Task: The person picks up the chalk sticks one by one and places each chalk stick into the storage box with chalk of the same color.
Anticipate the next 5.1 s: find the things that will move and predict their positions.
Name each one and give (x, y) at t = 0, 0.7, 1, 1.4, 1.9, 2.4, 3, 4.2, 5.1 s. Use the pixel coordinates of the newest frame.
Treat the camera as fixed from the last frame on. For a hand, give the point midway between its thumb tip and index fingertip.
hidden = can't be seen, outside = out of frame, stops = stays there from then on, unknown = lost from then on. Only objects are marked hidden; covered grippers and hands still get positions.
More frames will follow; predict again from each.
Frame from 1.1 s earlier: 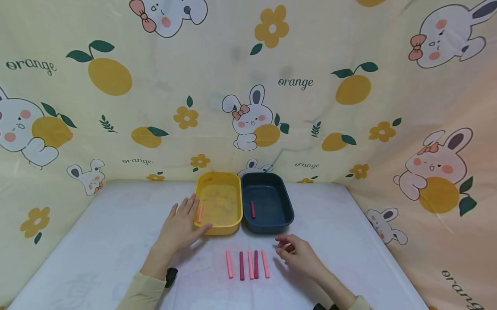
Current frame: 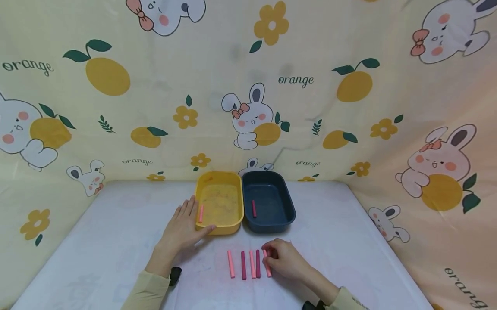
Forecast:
light pink chalk stick: (267, 263) (267, 263) (268, 262) (265, 256) (256, 239) (243, 225) (227, 211) (205, 212) (205, 214)
right hand: (266, 256) (267, 255) (268, 254) (268, 246) (260, 229) (248, 215) (232, 202) (212, 200) (210, 203)

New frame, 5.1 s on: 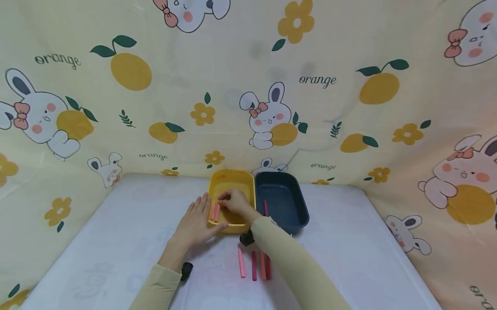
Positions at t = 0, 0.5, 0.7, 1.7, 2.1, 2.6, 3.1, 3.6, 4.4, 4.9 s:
right hand: (223, 201) (224, 203) (224, 203) (239, 196) (255, 202) (266, 221) (274, 239) (274, 250) (271, 259) (270, 260)

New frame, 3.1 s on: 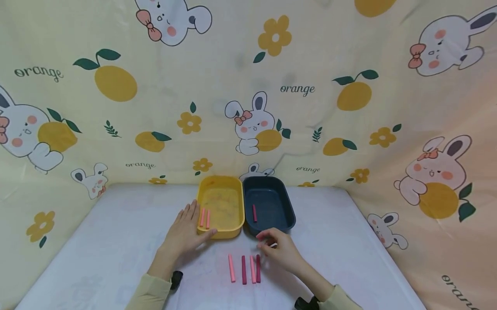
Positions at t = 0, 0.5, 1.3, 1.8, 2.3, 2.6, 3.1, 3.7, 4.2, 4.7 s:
dark red chalk stick: (259, 269) (259, 269) (259, 269) (258, 269) (258, 269) (258, 269) (258, 270) (261, 262) (263, 248) (267, 233)
right hand: (262, 242) (262, 252) (260, 262) (258, 262) (257, 261) (257, 260) (258, 262) (262, 252) (266, 237) (273, 222)

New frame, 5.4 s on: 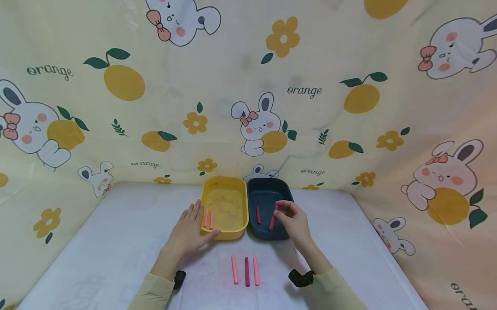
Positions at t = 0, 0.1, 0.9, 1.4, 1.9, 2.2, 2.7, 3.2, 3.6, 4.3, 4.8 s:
dark red chalk stick: (274, 217) (273, 216) (268, 213) (266, 214) stops
right hand: (280, 206) (279, 205) (272, 204) (269, 206) (268, 208) (268, 208) (267, 208) (266, 208) (267, 207) (264, 205) (262, 219)

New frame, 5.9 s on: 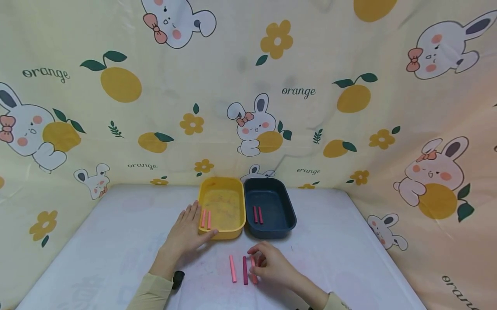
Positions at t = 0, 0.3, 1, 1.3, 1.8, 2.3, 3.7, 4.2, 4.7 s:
light pink chalk stick: (254, 270) (253, 270) (253, 269) (253, 267) (254, 259) (253, 246) (229, 215) (220, 209) (217, 209)
right hand: (253, 262) (251, 269) (251, 268) (251, 265) (256, 255) (256, 242) (234, 205) (224, 200) (221, 201)

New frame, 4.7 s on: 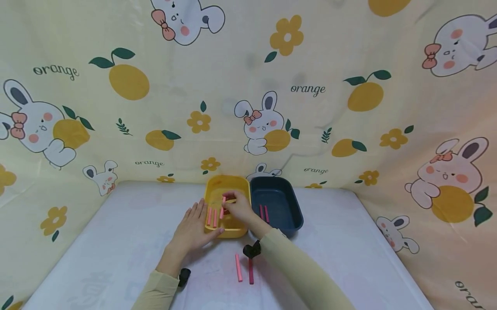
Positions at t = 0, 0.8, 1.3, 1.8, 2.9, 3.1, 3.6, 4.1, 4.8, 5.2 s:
light pink chalk stick: (223, 208) (219, 217) stops
right hand: (227, 199) (224, 207) (223, 209) (224, 211) (229, 201) (234, 201) (249, 206) (256, 225) (259, 253) (255, 262)

